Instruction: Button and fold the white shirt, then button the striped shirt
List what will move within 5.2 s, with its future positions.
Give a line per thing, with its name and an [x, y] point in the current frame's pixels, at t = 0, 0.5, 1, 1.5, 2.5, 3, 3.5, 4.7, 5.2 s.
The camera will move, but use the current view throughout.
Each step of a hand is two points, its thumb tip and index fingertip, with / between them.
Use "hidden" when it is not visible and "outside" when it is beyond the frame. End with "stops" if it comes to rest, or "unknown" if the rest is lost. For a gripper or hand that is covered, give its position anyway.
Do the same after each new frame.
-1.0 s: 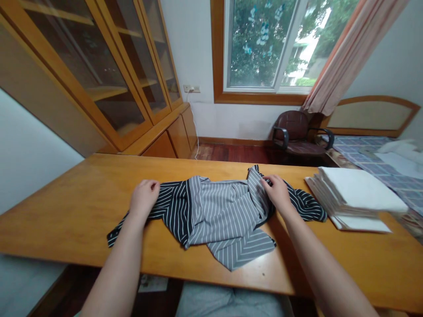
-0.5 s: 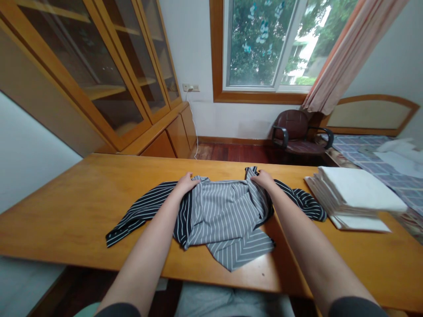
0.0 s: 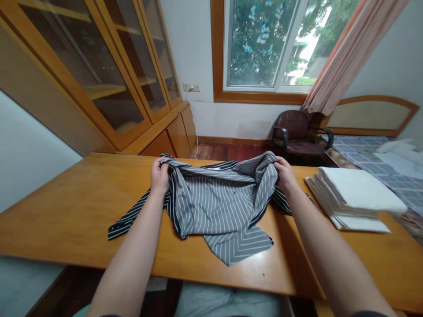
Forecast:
black and white striped shirt: [219, 201] [220, 210] [220, 211] [225, 228] [227, 231] [227, 233] [227, 233] [229, 228] [237, 216]
left hand: [168, 164]/[170, 161] [176, 180]/[177, 180] [195, 193]/[193, 185] [178, 206]/[181, 200] [170, 199]/[170, 194] [176, 203]/[179, 198] [169, 195]/[172, 194] [230, 180]/[228, 166] [218, 166]/[223, 165]
right hand: [272, 165]/[271, 162] [285, 186]/[281, 187] [249, 189]/[249, 178] [263, 208]/[266, 203] [292, 197]/[286, 195] [301, 198]/[291, 198] [292, 203]/[289, 200] [237, 193]/[239, 168] [248, 170]/[243, 171]

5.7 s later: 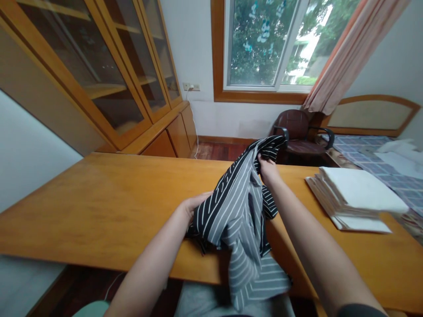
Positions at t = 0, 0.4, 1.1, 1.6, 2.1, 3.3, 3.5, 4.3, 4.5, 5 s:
black and white striped shirt: [238, 211] [232, 220] [230, 220] [226, 223] [222, 224] [216, 233] [218, 233] [218, 232] stops
left hand: [219, 190]/[225, 191] [204, 202]/[202, 184] [169, 188]/[169, 183] [205, 221]/[198, 220] [189, 225]/[195, 225] [196, 189]/[198, 182] [191, 195]/[194, 188] [198, 180]/[198, 172] [198, 177]/[199, 171] [213, 169]/[213, 160]
right hand: [254, 153]/[252, 150] [249, 186]/[250, 174] [286, 181]/[288, 182] [254, 208]/[262, 214] [242, 218]/[235, 209] [283, 204]/[284, 206] [290, 201]/[290, 200] [245, 194]/[247, 196] [255, 185]/[254, 187] [244, 161]/[243, 160]

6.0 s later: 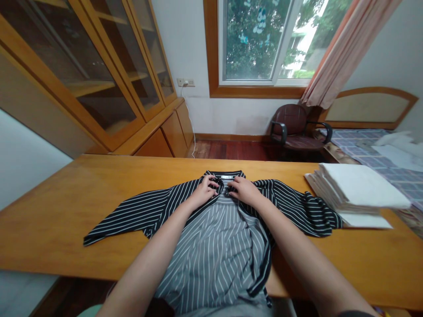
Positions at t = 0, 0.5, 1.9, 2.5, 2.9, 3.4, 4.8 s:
black and white striped shirt: [218, 235] [220, 235] [222, 226] stops
left hand: [215, 191]/[215, 179] [219, 184]/[220, 182] [216, 181]/[221, 178] [220, 185]/[224, 181] [221, 183]/[223, 182] [221, 181]/[222, 181] [222, 184]/[224, 184]
right hand: [231, 193]/[228, 186] [230, 179]/[233, 180] [232, 181]/[231, 180] [231, 182]/[229, 182] [229, 184]/[228, 184] stops

